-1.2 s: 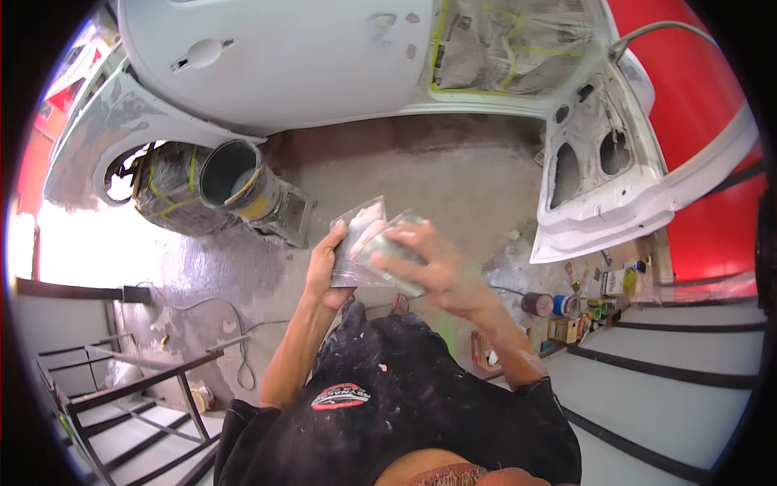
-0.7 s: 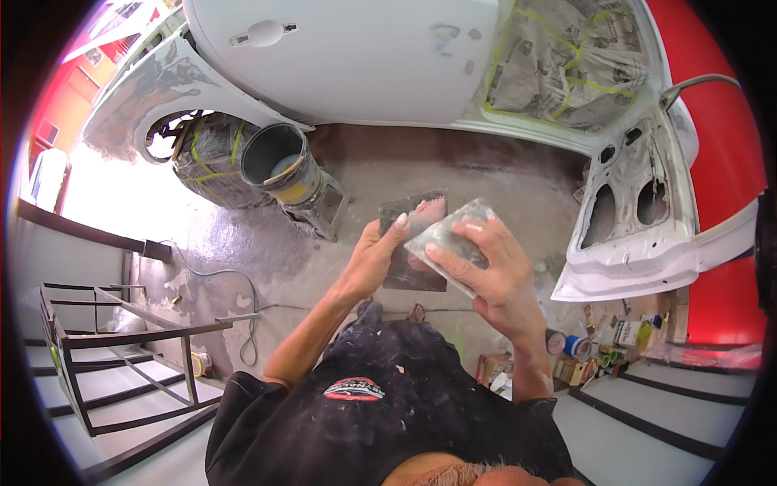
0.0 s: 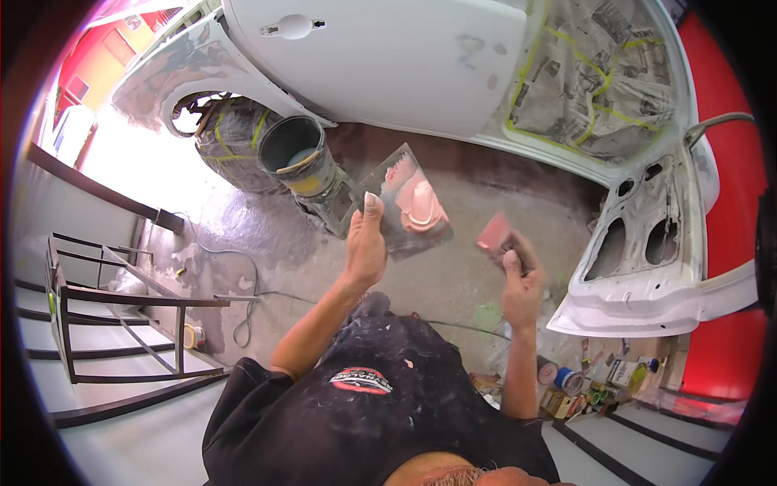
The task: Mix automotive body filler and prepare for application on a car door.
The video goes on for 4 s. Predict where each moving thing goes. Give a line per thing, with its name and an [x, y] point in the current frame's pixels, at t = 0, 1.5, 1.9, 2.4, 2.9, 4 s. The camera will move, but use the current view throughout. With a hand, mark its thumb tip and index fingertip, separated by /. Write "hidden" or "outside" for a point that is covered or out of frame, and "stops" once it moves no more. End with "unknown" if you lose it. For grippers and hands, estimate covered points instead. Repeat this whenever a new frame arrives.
metal mixing plate with pink filler: [403, 203] [415, 135] [434, 155] [444, 108] [444, 91] hidden
metal filler spreader: [500, 241] [481, 210] [476, 226] [486, 121] [440, 91] [472, 93]
left hand: [368, 195]/[395, 185] [409, 112]/[428, 126] [434, 132]/[453, 146] [450, 85]/[460, 102] [443, 75]/[455, 92] [464, 101]/[480, 91]
right hand: [494, 264]/[495, 239] [472, 220]/[477, 208] [482, 228]/[479, 226] [487, 131]/[480, 113] [446, 104]/[440, 83] [481, 111]/[474, 108]

